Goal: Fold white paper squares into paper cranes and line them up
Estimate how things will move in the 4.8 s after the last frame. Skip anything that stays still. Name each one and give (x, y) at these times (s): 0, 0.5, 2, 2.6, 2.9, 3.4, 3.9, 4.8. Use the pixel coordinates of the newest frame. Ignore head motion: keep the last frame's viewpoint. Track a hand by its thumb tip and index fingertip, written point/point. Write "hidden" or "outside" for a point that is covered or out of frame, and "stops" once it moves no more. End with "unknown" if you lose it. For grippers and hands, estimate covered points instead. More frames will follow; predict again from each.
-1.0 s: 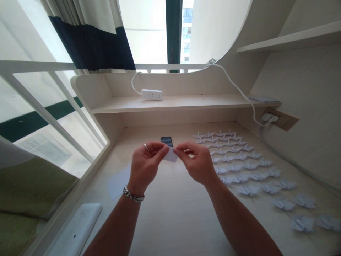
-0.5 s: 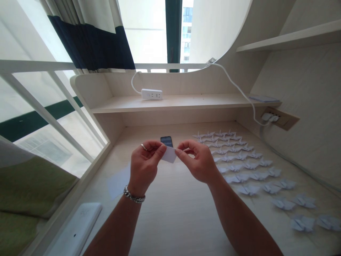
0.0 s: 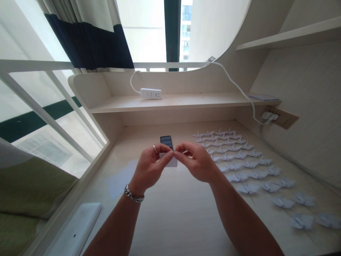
folded white paper square: (170, 159) (175, 156) (167, 152) (174, 147) (172, 150) (169, 147) (170, 145) (168, 152)
left hand: (175, 153)/(172, 154) (165, 145)/(162, 148) (167, 142)/(163, 144) (172, 148)/(169, 149) (172, 149)/(169, 150) (167, 145)/(165, 148) (170, 146)/(167, 147) (170, 150)/(166, 148)
right hand: (174, 153)/(175, 156) (179, 148)/(181, 152) (176, 143)/(176, 147) (173, 146)/(174, 146) (173, 149)/(172, 149) (171, 151)/(171, 146) (174, 148)/(176, 141) (172, 155)/(171, 152)

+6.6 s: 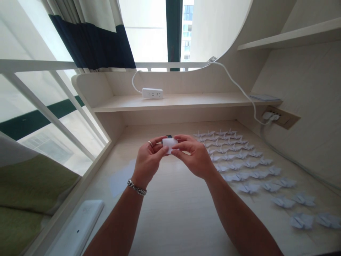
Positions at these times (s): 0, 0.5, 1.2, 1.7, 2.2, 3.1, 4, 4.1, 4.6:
folded white paper square: (170, 145) (171, 152) (174, 155) (172, 152) (172, 153) (175, 152) (171, 153) (172, 155) (173, 159)
left hand: (170, 147)/(167, 137) (174, 150)/(170, 145) (172, 151)/(169, 144) (172, 150)/(167, 140) (175, 151)/(172, 148) (173, 155)/(177, 155) (172, 151)/(171, 146) (172, 152)/(172, 148) (172, 158)/(174, 158)

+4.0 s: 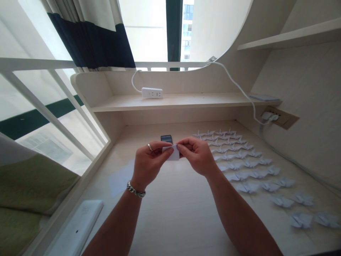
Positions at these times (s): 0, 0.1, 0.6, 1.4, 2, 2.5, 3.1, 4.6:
folded white paper square: (172, 153) (172, 154) (174, 159) (170, 153) (173, 151) (171, 148) (171, 156) (171, 161)
left hand: (172, 151)/(172, 146) (173, 151)/(172, 148) (173, 158)/(175, 158) (168, 146)/(169, 142) (173, 153)/(170, 140) (172, 151)/(168, 140) (176, 154)/(175, 147) (168, 155)/(169, 155)
right hand: (176, 147)/(176, 147) (175, 148)/(176, 147) (176, 154)/(176, 150) (175, 146)/(175, 150) (175, 145)/(176, 147) (172, 151)/(172, 147) (173, 151)/(172, 144) (174, 159)/(170, 152)

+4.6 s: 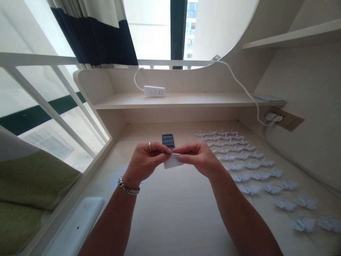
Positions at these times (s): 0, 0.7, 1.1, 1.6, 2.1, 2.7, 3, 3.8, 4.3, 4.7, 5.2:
left hand: (170, 155)/(171, 155) (174, 154)/(175, 151) (174, 153)/(173, 152) (172, 149)/(168, 146) (174, 150)/(168, 144) (173, 148)/(168, 140) (175, 148)/(168, 141) (173, 148)/(167, 144) (171, 145)/(169, 142) (174, 149)/(166, 145) (174, 149)/(167, 144)
right hand: (176, 158)/(172, 152) (173, 154)/(173, 153) (173, 153)/(173, 152) (172, 153)/(173, 150) (172, 153)/(171, 149) (172, 152)/(171, 150) (172, 152)/(172, 150) (169, 154)/(171, 152) (170, 154)/(171, 156) stops

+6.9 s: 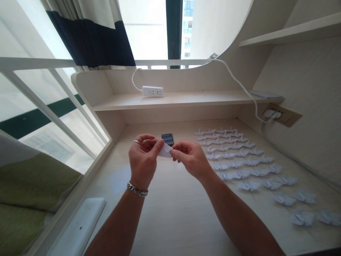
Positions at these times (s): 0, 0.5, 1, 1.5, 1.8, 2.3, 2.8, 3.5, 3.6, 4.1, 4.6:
folded white paper square: (165, 150) (166, 153) (168, 152) (171, 158) (157, 147) (173, 157) (179, 150) (169, 156) (169, 156) (170, 151) (175, 152)
left hand: (164, 141)/(152, 138) (167, 144)/(155, 139) (166, 141)/(160, 137) (171, 146)/(161, 140) (155, 138)/(146, 133) (173, 153)/(174, 156) (171, 150)/(170, 148) (171, 146)/(168, 149) (170, 145)/(166, 148) (172, 146)/(169, 144) (180, 157)/(178, 148)
right hand: (169, 152)/(170, 153) (171, 152)/(173, 157) (172, 151)/(174, 156) (173, 153)/(175, 156) (174, 150)/(174, 152) (174, 151)/(174, 154) (183, 142)/(184, 146) (177, 155)/(177, 159) (178, 156)/(178, 160) (174, 150)/(175, 154) (177, 147)/(177, 146)

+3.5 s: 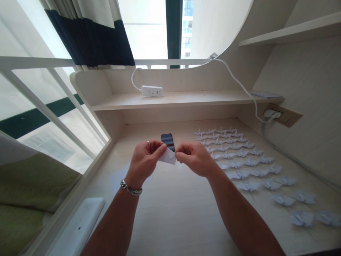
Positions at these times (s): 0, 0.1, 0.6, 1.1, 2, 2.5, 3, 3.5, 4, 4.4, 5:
folded white paper square: (168, 156) (168, 157) (169, 151) (174, 153) (169, 152) (171, 155) stops
left hand: (170, 146)/(167, 149) (169, 145)/(165, 148) (171, 146)/(168, 144) (179, 157)/(177, 148) (173, 153)/(172, 149) (172, 158)/(170, 159) (174, 155)/(172, 152) (175, 156)/(174, 155) stops
right hand: (176, 156)/(176, 160) (177, 156)/(177, 160) (173, 150)/(174, 155) (176, 147)/(176, 146) (172, 153)/(175, 149) (175, 155)/(177, 152) (175, 154)/(175, 150) stops

